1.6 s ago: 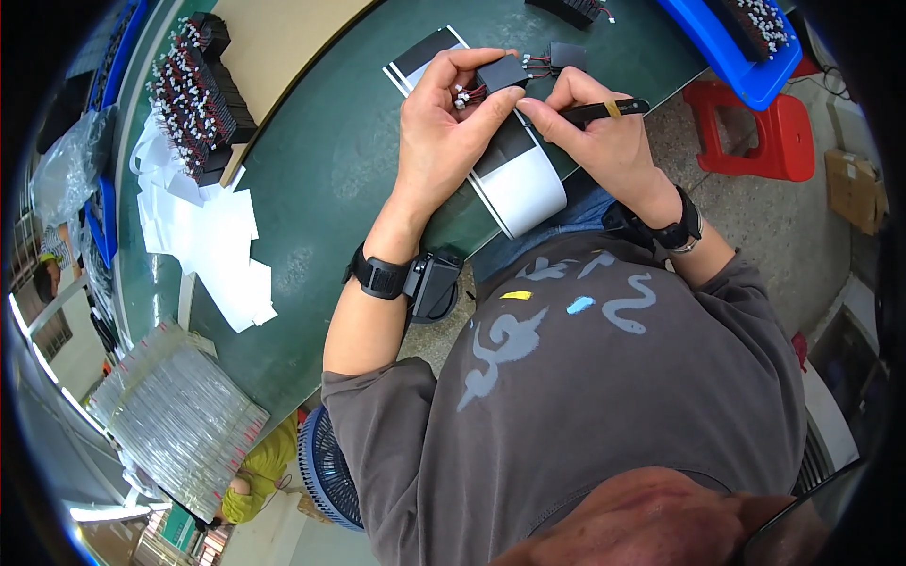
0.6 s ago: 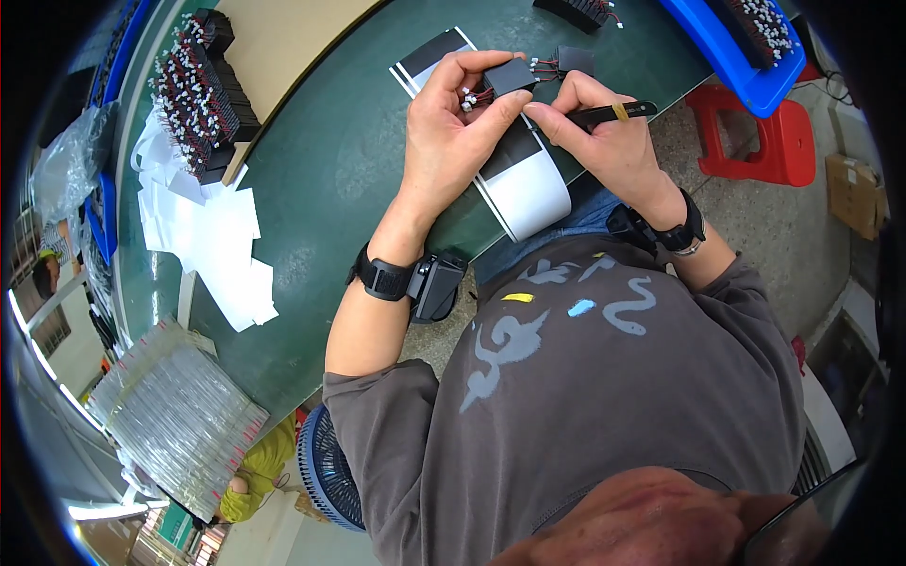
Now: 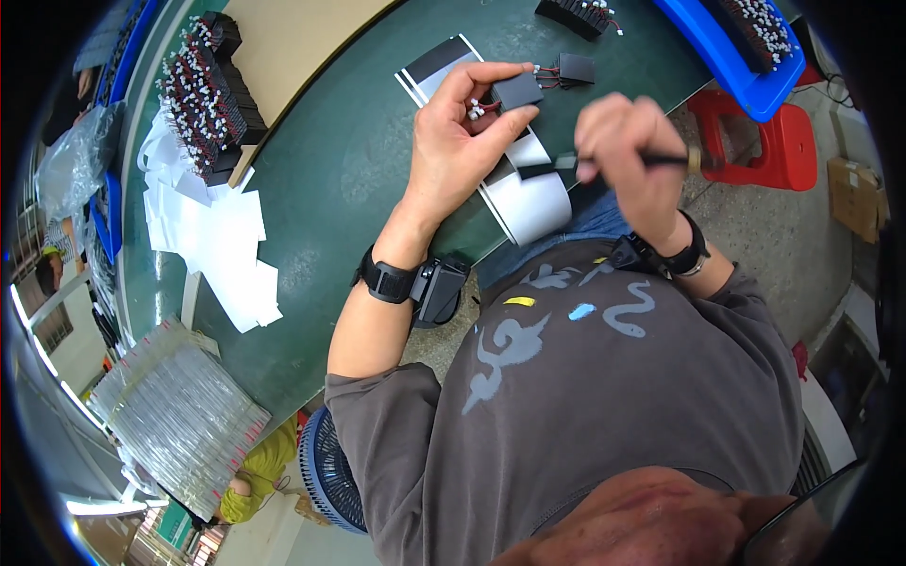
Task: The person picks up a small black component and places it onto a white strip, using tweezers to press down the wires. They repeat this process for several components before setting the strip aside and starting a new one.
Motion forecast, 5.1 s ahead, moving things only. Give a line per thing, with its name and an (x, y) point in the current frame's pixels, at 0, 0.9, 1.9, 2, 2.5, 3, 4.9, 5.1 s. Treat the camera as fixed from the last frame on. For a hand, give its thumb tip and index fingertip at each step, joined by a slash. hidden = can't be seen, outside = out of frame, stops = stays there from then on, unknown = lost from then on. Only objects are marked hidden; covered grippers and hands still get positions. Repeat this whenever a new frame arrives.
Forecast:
black tweezers with yellow band: (644, 160) (622, 83) (624, 89) (622, 90) (623, 84) (622, 83) (572, 188) (599, 139)
stack of black wired components: (515, 93) (525, 107) (526, 107) (525, 107) (528, 107) (527, 107) (504, 114) (508, 108)
black adhesive pad: (537, 170) (533, 106) (531, 106) (530, 106) (536, 106) (534, 106) hidden hidden
left hand: (530, 116)/(519, 73) (540, 127)/(532, 85) (538, 126)/(527, 86) (538, 126)/(526, 86) (540, 125)/(528, 83) (542, 124)/(524, 78) (528, 121)/(516, 68) (528, 123)/(520, 70)
right hand: (595, 155)/(593, 164) (590, 57)/(595, 93) (591, 62)/(598, 98) (593, 62)/(597, 98) (595, 58)/(594, 87) (590, 57)/(595, 90) (538, 159)/(527, 128) (549, 120)/(544, 95)

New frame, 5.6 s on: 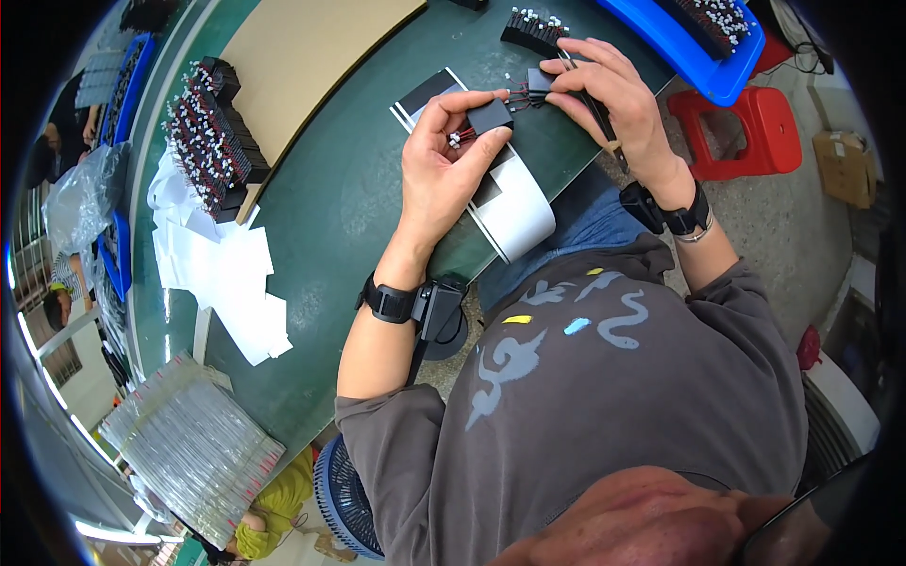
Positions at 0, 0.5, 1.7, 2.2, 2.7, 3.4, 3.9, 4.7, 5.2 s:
black tweezers with yellow band: (597, 113) (573, 132) (559, 125) (544, 137) (557, 143) (578, 218) (576, 87) stops
stack of black wired components: (487, 119) (475, 105) hidden (474, 105) (476, 104) (476, 104) (491, 125) stops
black adhesive pad: hidden (477, 185) (477, 185) (477, 185) (479, 184) (480, 211) (494, 122) stops
left hand: (505, 132)/(491, 96) (489, 121)/(479, 88) unknown
right hand: (562, 92)/(564, 75) (516, 156)/(525, 157) (507, 142)/(517, 149) (492, 157)/(512, 156) (497, 161)/(515, 158) (510, 209)/(524, 199) (549, 72)/(553, 97) stops

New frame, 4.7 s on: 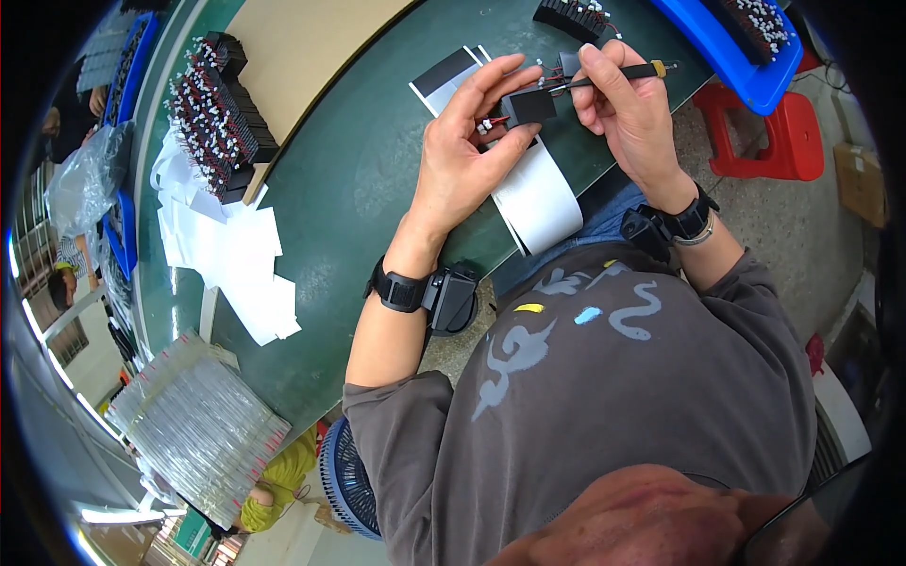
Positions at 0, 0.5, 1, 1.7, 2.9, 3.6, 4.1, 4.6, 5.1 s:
black tweezers with yellow band: (614, 75) (615, 75) (616, 75) (608, 175) (606, 233) (602, 110) (598, 121) (595, 116) (618, 180)
stack of black wired components: (525, 109) (525, 110) (524, 112) (511, 115) (506, 92) stops
black component with red wires: hidden hidden hidden (516, 112) (577, 59) stops
black adhesive pad: hidden hidden hidden hidden hidden (518, 148) (518, 148) (517, 148) (515, 167)
left hand: (532, 134)/(511, 54) (533, 131)/(505, 49) (532, 137)/(503, 50) (529, 138)/(490, 45) (522, 113)/(480, 39) stops
right hand: (594, 56)/(598, 83) (589, 57)/(595, 85) (584, 60)/(591, 84) (558, 141)/(554, 109) (566, 232)/(556, 206) (538, 114)/(558, 122) (539, 124)/(560, 125) (534, 123)/(558, 120) (550, 172)/(571, 166)

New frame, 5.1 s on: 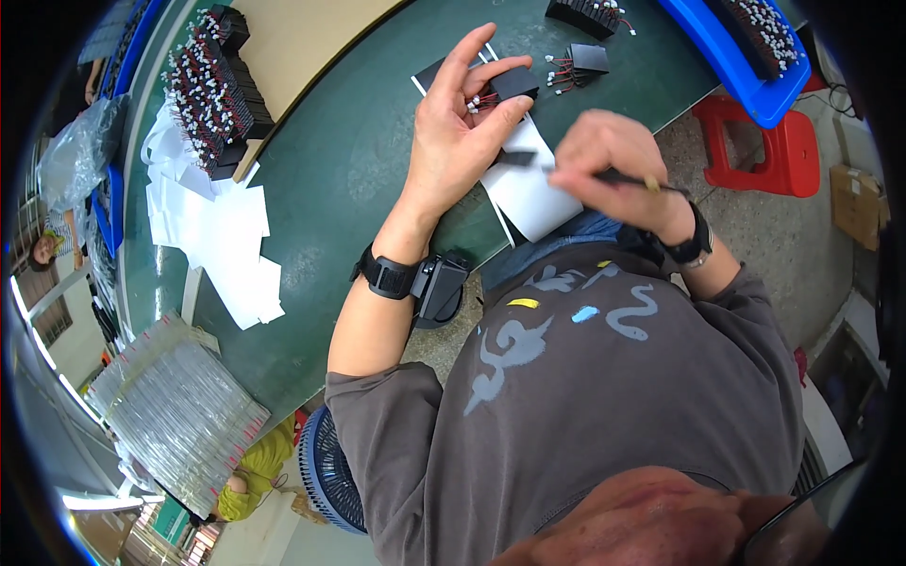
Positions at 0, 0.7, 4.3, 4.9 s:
black tweezers with yellow band: (620, 178) (632, 80) (632, 86) (631, 88)
stack of black wired components: (511, 85) hidden (527, 104) (525, 103)
black adhesive pad: (517, 158) (532, 102) stops
right hand: (552, 165)/(573, 161) (592, 58)/(599, 86) (593, 60)/(600, 90) (582, 63)/(594, 89)

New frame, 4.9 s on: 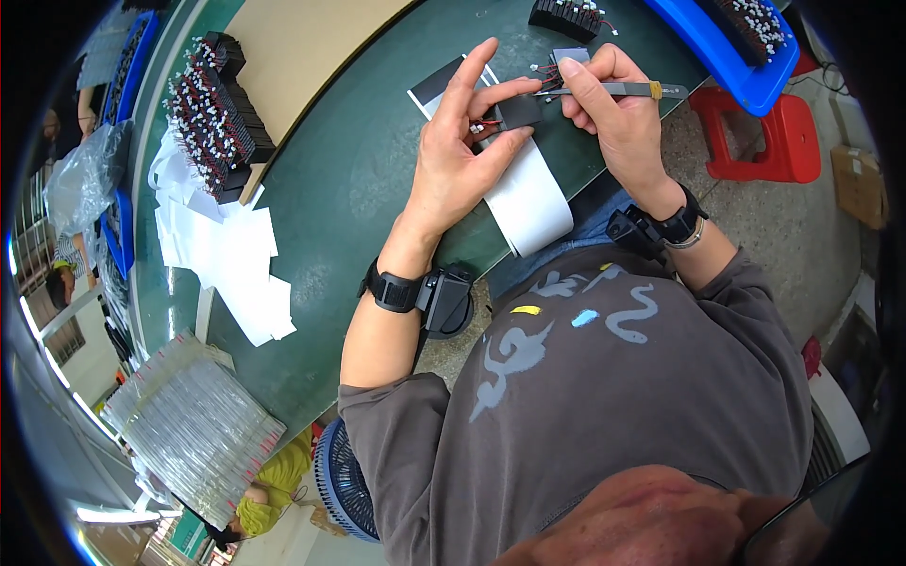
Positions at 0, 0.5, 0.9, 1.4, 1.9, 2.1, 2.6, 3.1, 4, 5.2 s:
black tweezers with yellow band: (617, 89) (571, 170) (592, 121) (642, 99) (616, 137) (582, 135) (578, 138) (579, 138) (619, 98) (611, 84)
stack of black wired components: (515, 113) (499, 120) (506, 109) (513, 104) (486, 87) (487, 88) (491, 88) (489, 89) (503, 103) (510, 111)
black component with red wires: hidden hidden (514, 105) (578, 57) (569, 55) stops
black adhesive pad: hidden hidden hidden hidden (493, 171) (493, 171) (493, 171) (493, 172) (521, 113) (516, 111)
left hand: (523, 135)/(488, 43) (518, 133)/(478, 40) (519, 124)/(475, 39) (518, 128)/(478, 41) (498, 105)/(452, 41) (499, 105)/(460, 41) (503, 105)/(465, 41) (504, 105)/(463, 41) (511, 124)/(472, 39) (514, 132)/(479, 40)
right hand: (566, 69)/(581, 93) (534, 143)/(521, 119) (539, 124)/(541, 104) (588, 86)/(608, 78) (557, 146)/(554, 144) (522, 149)/(533, 143) (512, 146)/(540, 143) (520, 152)/(542, 144) (579, 80)/(595, 102) (566, 69)/(579, 90)

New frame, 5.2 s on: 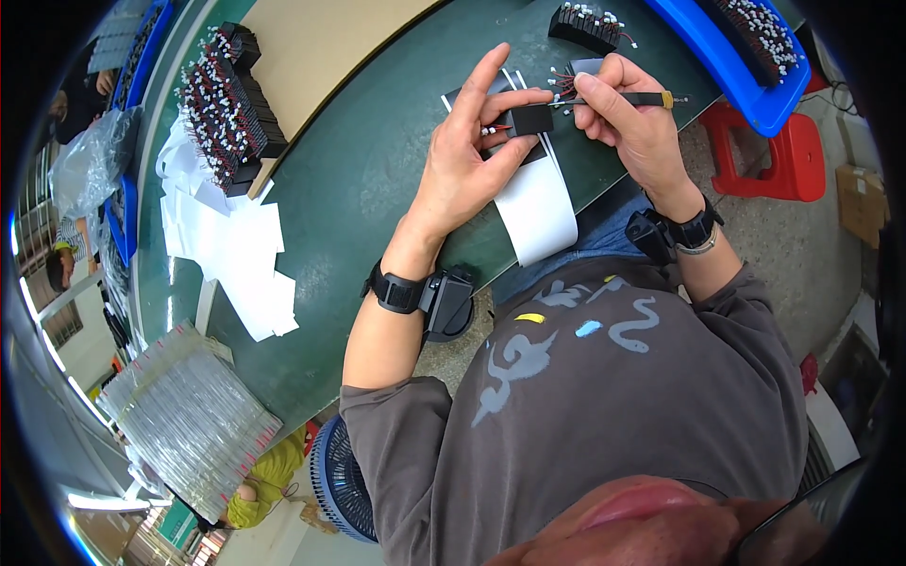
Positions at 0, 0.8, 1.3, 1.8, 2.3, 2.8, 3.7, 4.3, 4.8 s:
black tweezers with yellow band: (626, 99) (626, 101) (627, 99) (627, 99) (627, 101) (642, 134) (620, 154) (689, 153) (629, 139)
stack of black wired components: (525, 120) (525, 121) (526, 119) (526, 120) (526, 120) (526, 120) (523, 112) (519, 110) (513, 106)
black component with red wires: hidden hidden hidden hidden hidden (529, 118) (547, 113) (601, 109) (595, 112)
right hand: (583, 82)/(594, 103) (575, 83)/(588, 102) (582, 82)/(594, 103) (579, 83)/(591, 102) (575, 86)/(589, 103) (581, 104)/(582, 103) (574, 136)/(585, 120) (622, 101)/(630, 86) (603, 123)/(614, 117)

